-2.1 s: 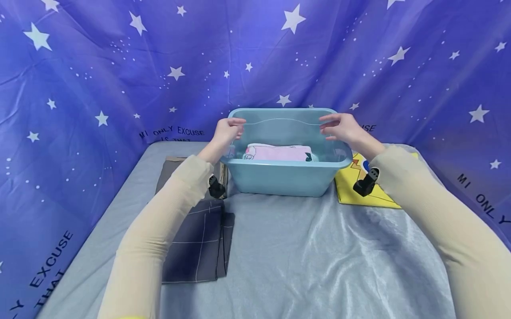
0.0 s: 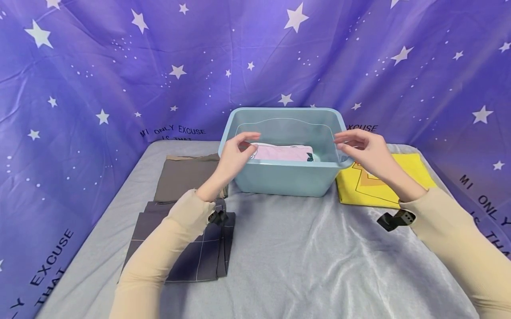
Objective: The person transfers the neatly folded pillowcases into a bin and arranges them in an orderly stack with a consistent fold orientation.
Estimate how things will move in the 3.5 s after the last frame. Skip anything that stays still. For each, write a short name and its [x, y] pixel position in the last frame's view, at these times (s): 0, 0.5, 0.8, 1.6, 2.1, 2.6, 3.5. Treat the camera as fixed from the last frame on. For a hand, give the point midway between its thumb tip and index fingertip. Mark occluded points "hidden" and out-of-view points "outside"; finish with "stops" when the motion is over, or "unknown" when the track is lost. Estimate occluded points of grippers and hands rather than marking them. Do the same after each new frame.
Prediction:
left hand: [261, 140] [268, 149] [275, 157] [304, 178] [318, 190] [330, 198] [349, 207]
right hand: [342, 141] [354, 150] [364, 157] [391, 171] [404, 179] [411, 185] [423, 188]

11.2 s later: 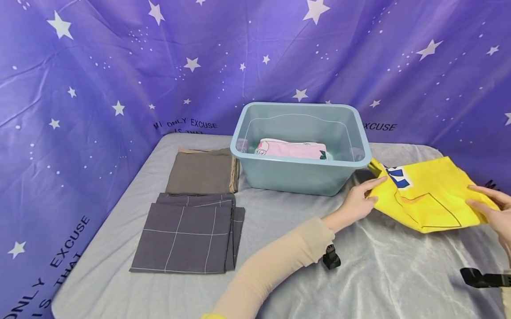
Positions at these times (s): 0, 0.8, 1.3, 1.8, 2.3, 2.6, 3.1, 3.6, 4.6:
yellow printed pillowcase: [430, 195] [437, 198] [437, 185] [421, 174] [404, 165] [389, 155] [366, 142] [345, 134] [317, 126]
left hand: [388, 187] [400, 186] [398, 174] [377, 164] [352, 157] [335, 150] [307, 141] [287, 135] [264, 124]
right hand: [479, 193] [489, 204] [498, 197] [488, 181] [474, 171] [462, 160] [436, 146] [414, 138] [378, 124]

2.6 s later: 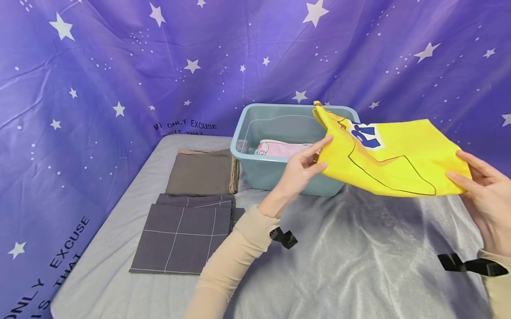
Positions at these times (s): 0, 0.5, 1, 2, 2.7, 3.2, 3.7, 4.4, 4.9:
yellow printed pillowcase: [388, 156] [365, 143] [344, 135] [317, 127] [307, 128] [306, 128] [304, 133] [298, 147] [298, 147]
left hand: [334, 151] [306, 142] [287, 136] [264, 125] [259, 125] [259, 125] [257, 127] [248, 137] [243, 148]
right hand: [460, 161] [434, 147] [413, 139] [376, 125] [364, 126] [360, 126] [357, 130] [360, 141] [354, 150]

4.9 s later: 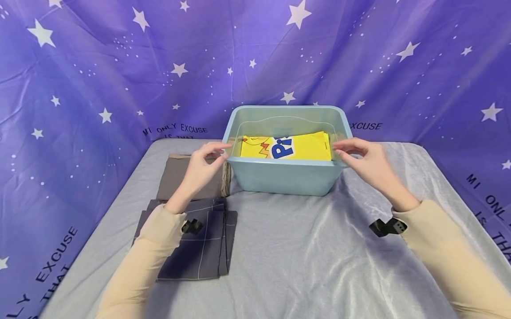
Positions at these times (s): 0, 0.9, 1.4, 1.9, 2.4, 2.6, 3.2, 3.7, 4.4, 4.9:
left hand: [231, 151] [216, 178] [203, 187] [190, 196] [178, 203] [174, 206] [157, 215] [151, 219] [145, 220] [143, 224]
right hand: [340, 149] [310, 173] [295, 184] [276, 192] [260, 199] [256, 203] [247, 213] [242, 216] [238, 220] [236, 223]

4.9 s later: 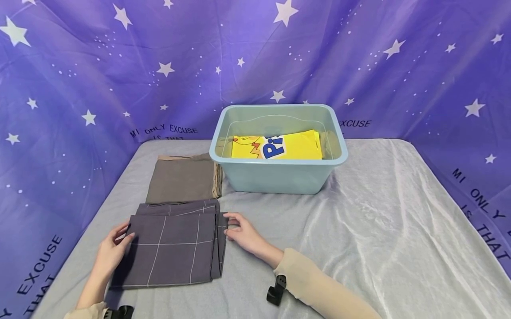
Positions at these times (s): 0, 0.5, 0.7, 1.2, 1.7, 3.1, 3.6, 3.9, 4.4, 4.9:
dark gray checked pillowcase: [170, 244] [170, 244] [170, 244] [169, 245] [170, 245] [168, 242] [172, 237] [174, 234] [177, 229] [180, 225]
left hand: [131, 229] [132, 231] [131, 232] [132, 234] [131, 235] [126, 230] [127, 227] [126, 225] [125, 224] [124, 222]
right hand: [227, 224] [219, 228] [217, 229] [211, 230] [208, 233] [208, 232] [213, 225] [215, 222] [217, 216] [222, 209]

